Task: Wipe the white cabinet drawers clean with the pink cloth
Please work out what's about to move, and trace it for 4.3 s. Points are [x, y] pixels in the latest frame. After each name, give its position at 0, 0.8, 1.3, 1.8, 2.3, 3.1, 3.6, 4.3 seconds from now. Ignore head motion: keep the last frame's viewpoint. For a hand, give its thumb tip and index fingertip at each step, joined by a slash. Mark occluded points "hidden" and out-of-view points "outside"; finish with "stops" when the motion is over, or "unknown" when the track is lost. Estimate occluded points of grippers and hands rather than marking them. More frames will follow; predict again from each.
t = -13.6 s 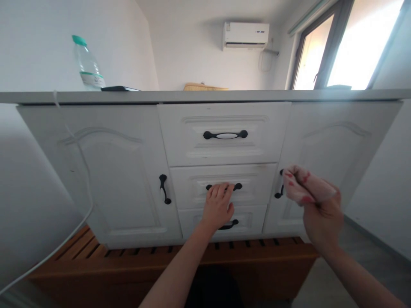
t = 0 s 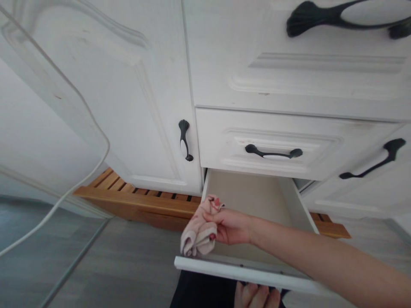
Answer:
pink patterned cloth: [201, 228] [178, 255] [230, 256] [275, 256] [313, 256] [216, 179] [244, 185] [238, 192]
white drawer with black handle: [257, 275] [256, 276] [262, 275] [256, 221] [252, 189] stops
left hand: [272, 293]/[272, 295] [269, 296]/[275, 293] [264, 293]/[269, 290] [249, 234]/[259, 228] [245, 206]/[256, 192] [229, 247]/[224, 233] [225, 244]/[222, 231] [225, 245]/[222, 232]
right hand: [198, 219]/[200, 222] [197, 261]/[179, 257] unknown

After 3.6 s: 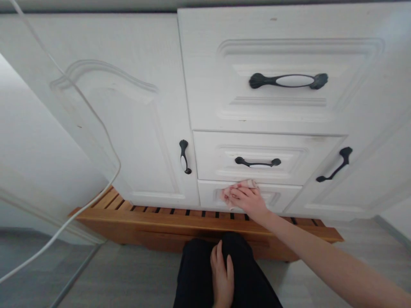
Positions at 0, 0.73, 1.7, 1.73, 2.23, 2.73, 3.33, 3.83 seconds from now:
pink patterned cloth: [238, 193] [231, 200] [227, 210] [229, 210] [278, 215] [326, 300] outside outside
left hand: [224, 257]/[221, 244] [224, 258]/[221, 245] [221, 257]/[218, 245] [221, 257]/[218, 245] [223, 257]/[219, 245] [235, 269]/[228, 251] outside/[292, 275] outside/[309, 290]
right hand: [240, 199]/[232, 199] [228, 204]/[218, 201] [229, 214]/[228, 204] [229, 214]/[228, 204] [282, 220]/[273, 220] [324, 301]/[317, 285] outside/[324, 295] outside/[337, 291]

